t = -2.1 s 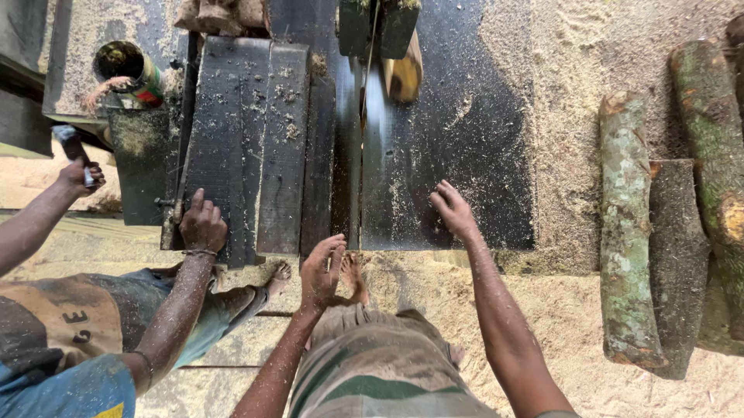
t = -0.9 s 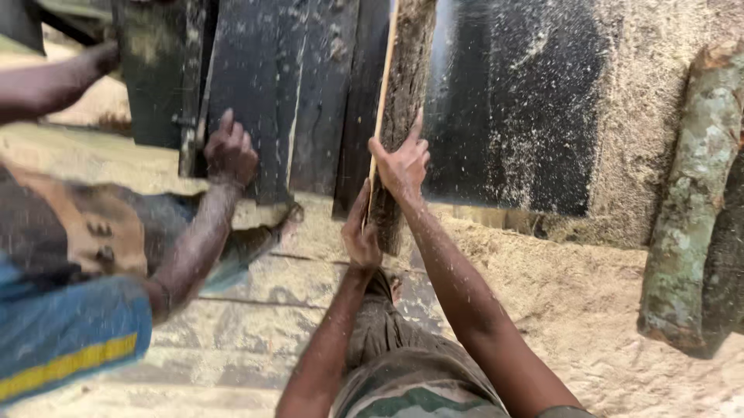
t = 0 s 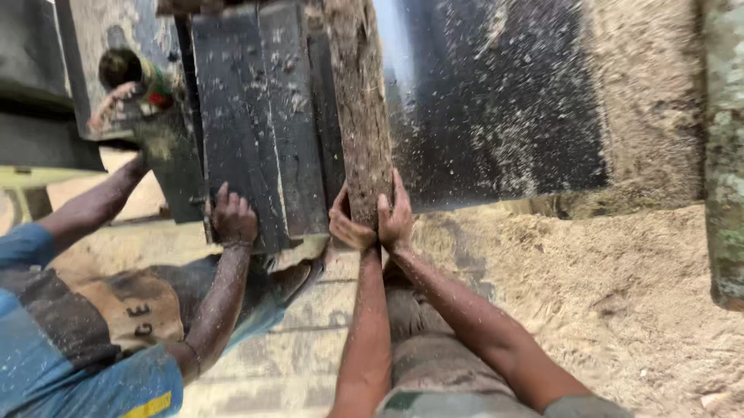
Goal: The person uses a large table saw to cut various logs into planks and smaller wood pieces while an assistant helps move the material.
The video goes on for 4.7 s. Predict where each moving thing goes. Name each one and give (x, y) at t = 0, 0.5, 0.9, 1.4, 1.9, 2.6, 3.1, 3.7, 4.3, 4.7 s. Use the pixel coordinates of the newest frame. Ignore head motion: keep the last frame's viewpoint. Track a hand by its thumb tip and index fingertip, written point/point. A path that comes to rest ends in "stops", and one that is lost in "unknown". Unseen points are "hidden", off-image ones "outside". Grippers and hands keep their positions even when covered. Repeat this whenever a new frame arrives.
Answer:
split log with rough brown bark: (360, 99) (356, 68) (356, 50) (349, 42) hidden hidden hidden hidden hidden hidden
slim pale green lichen-covered log: (727, 151) (727, 151) (727, 151) (727, 151) (727, 151) (685, 146) (648, 108) (513, 100) (459, 155) (431, 217)
left hand: (375, 208)/(334, 212) (334, 130)/(343, 113) (318, 75)/(337, 59) (313, 3)/outside (378, 203)/(379, 200) (505, 225)/(498, 227) (598, 255)/(524, 228) (487, 222)/(463, 207) (484, 297)/(464, 273) (471, 334)/(454, 303)
right hand: (386, 196)/(401, 172) (374, 123)/(394, 104) (476, 140)/(490, 112) (476, 145)/(493, 118) (632, 273)/(599, 274) (577, 307)/(614, 286) (571, 236)/(560, 215) (523, 189)/(516, 187) (462, 272)/(489, 234) (448, 317)/(473, 271)

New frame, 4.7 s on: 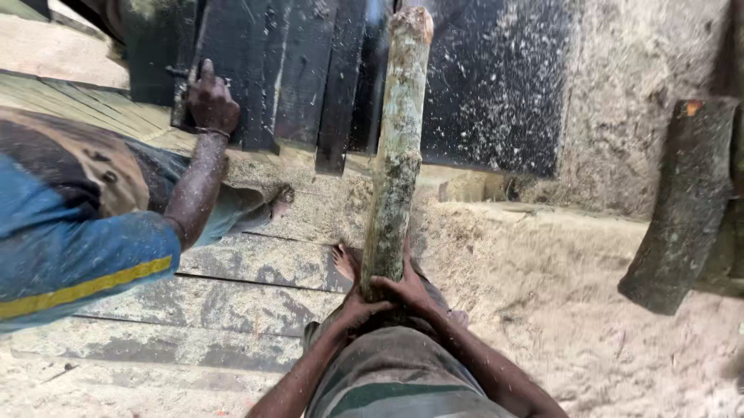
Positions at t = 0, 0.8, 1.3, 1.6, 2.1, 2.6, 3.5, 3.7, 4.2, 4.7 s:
slim pale green lichen-covered log: (399, 157) (375, 5) outside outside outside outside outside outside outside outside
left hand: (391, 305)/(380, 275) (392, 201)/(383, 193) (408, 113)/(367, 122) (411, 77)/(365, 94) (412, 38)/(369, 56) (400, 34)/(358, 65) (375, 185)/(369, 186) (347, 231)/(340, 231) (323, 227)/(315, 228) (345, 180)/(336, 176)
right hand: (375, 280)/(406, 248) (373, 169)/(396, 153) (379, 62)/(393, 63) (385, 37)/(401, 37) outside/(396, 4) (406, 19)/(392, 38) outside outside (485, 107)/(524, 92) (488, 45)/(512, 37)

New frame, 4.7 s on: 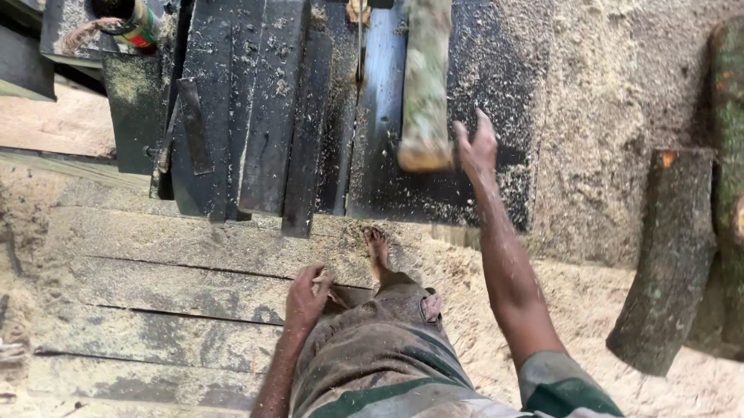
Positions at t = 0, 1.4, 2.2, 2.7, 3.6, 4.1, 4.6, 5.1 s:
slim pale green lichen-covered log: (427, 75) (301, 218) (339, 84) (308, 94) (396, 76) (386, 98) (375, 122) (363, 149)
left hand: (331, 277)/(324, 268) (375, 328)/(335, 283) (385, 168)/(338, 131) (352, 212)/(339, 181) (365, 279)/(359, 274) (351, 271)/(337, 258) (361, 260)/(355, 253) (388, 273)/(377, 265)
right hand: (457, 125)/(482, 111) (356, 267)/(385, 244) (370, 112)/(396, 98) (380, 170)/(395, 157) (409, 53)/(418, 69) (452, 119)/(453, 107) unknown

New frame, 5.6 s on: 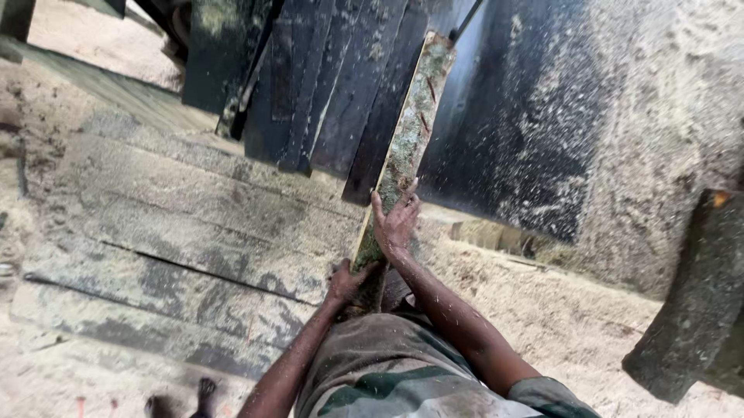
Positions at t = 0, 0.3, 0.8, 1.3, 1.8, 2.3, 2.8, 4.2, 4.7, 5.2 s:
slim pale green lichen-covered log: (402, 163) (411, 119) (428, 87) (419, 92) (427, 40) (445, 24) (445, 24) hidden hidden hidden
dark curved log with orange nick: (695, 300) (695, 300) (695, 300) (695, 300) (695, 300) (695, 300) (695, 300) (576, 237) (586, 222) (567, 195)
left hand: (376, 269)/(358, 265) (394, 247)/(359, 219) (413, 210)/(386, 157) (372, 213)/(377, 193) (391, 107)/(398, 93) (384, 198)/(385, 177) (340, 306)/(330, 295) (584, 315)/(537, 290) (602, 303)/(570, 298) (527, 262)/(505, 261)
right hand: (376, 199)/(422, 185) (379, 165)/(427, 153) (393, 109)/(444, 103) (383, 192)/(414, 176) (413, 100)/(426, 92) (562, 230)/(594, 242) (571, 362)/(543, 368) (586, 344)/(547, 318) (613, 334)/(583, 312) (581, 262)/(567, 262)

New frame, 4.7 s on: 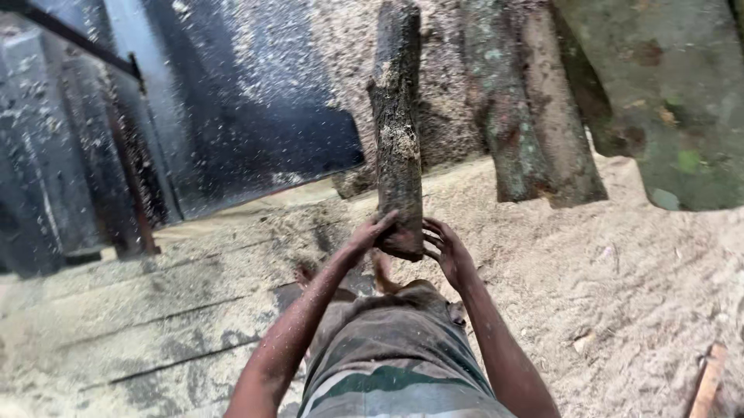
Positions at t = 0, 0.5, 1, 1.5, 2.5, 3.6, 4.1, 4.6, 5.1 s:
dark curved log with orange nick: (398, 130) (367, 118) (279, 144) (178, 199) (61, 95) outside outside outside outside
left hand: (395, 212)/(398, 215) (355, 206)/(354, 211) (348, 215)/(366, 215) (288, 266)/(277, 262) (255, 177)/(273, 177) (239, 131)/(205, 121) (215, 107)/(179, 87) (224, 123)/(214, 123) (257, 193)/(256, 194)
right hand: (443, 224)/(429, 216) (378, 181)/(392, 181) (356, 209)/(370, 173) (279, 255)/(309, 224) (243, 158)/(267, 136) (215, 80)/(243, 64) (203, 43)/(225, 30) outside (245, 21)/outside

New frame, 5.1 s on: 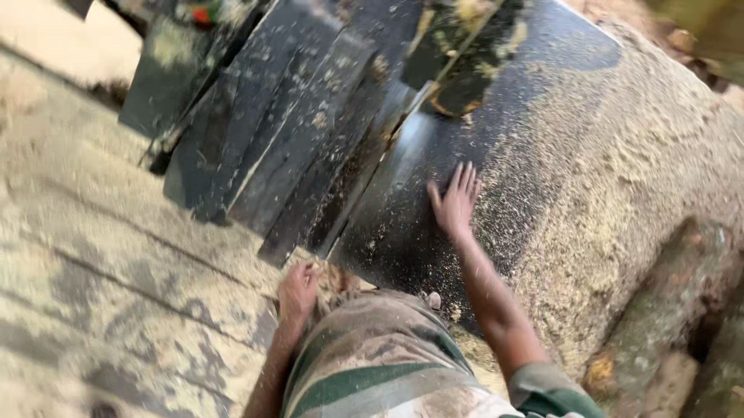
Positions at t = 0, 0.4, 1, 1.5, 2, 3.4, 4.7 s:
dark curved log with orange nick: (456, 95) (456, 95) (330, 252) (198, 378) (259, 286) (320, 169) (393, 128)
left hand: (319, 268)/(312, 263) (294, 311)/(290, 299) (326, 328)/(319, 298) (250, 405)/(258, 353) (279, 358)/(271, 298) (351, 231)/(320, 228) (281, 313)/(279, 312)
right hand: (442, 176)/(473, 161) (504, 299)/(535, 319) (348, 289)/(375, 286) (264, 371)/(322, 349) (280, 312)/(332, 298) (356, 239)/(369, 220) (423, 127)/(423, 125)

